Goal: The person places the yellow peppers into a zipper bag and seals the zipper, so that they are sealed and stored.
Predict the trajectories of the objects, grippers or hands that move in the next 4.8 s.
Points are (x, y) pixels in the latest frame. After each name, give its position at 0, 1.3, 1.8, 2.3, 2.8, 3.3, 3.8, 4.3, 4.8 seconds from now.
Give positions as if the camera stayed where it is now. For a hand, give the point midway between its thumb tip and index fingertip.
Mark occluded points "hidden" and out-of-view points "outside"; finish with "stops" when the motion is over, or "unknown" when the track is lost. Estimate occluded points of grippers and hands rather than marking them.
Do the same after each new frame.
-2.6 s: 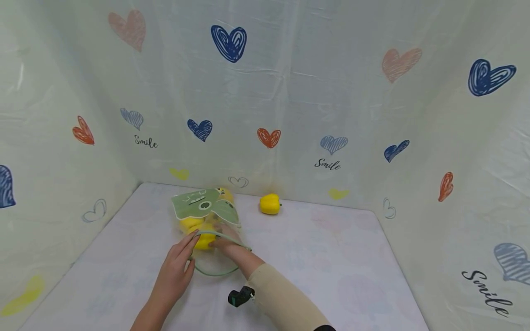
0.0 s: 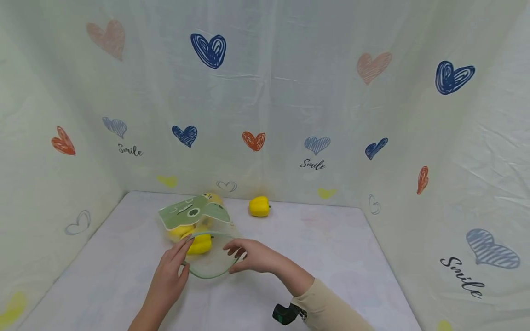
yellow bell pepper: (259, 207) (259, 207) (259, 207) (259, 206) (259, 207) (259, 207) (260, 208) (260, 214) (261, 217)
right hand: (222, 263) (256, 225) (260, 214) (261, 207) (258, 206) (259, 206) (259, 208) (260, 213) (261, 216)

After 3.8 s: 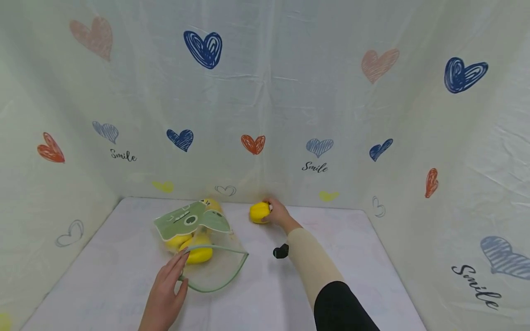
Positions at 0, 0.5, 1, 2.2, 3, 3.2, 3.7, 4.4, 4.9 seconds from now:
yellow bell pepper: (260, 212) (261, 219) (262, 223) (261, 243) (240, 259) (234, 264) (221, 276) (219, 268) (215, 263)
right hand: (260, 212) (260, 218) (262, 222) (261, 242) (240, 260) (234, 265) (221, 274) (218, 266) (211, 260)

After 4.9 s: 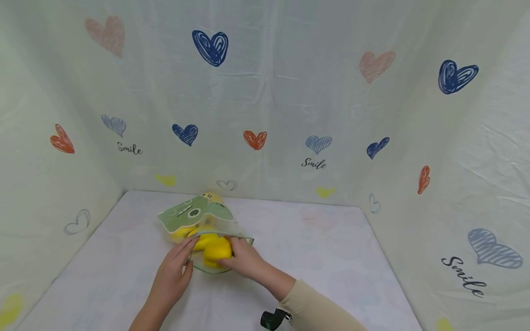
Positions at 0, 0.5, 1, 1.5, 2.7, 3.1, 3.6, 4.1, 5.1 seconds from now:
left hand: (190, 253) (190, 255) (190, 256) (192, 257) (198, 266) (198, 273) (194, 282) (187, 281) (177, 292)
right hand: (213, 250) (214, 254) (214, 246) (213, 246) (222, 258) (228, 269) (229, 270) (212, 275) (186, 289)

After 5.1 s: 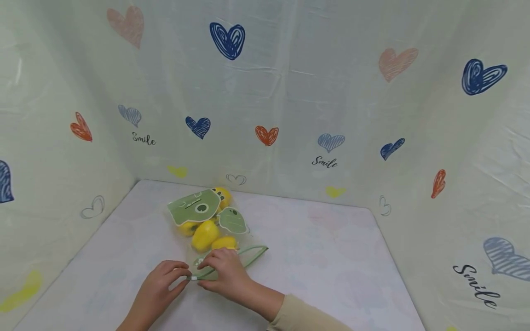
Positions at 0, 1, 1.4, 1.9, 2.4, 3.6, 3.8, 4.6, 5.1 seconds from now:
left hand: (184, 283) (186, 280) (187, 276) (189, 274) (189, 272) (184, 269) stops
right hand: (193, 280) (189, 281) (189, 276) (193, 274) (201, 272) (231, 265) (235, 264) (248, 261) (255, 259)

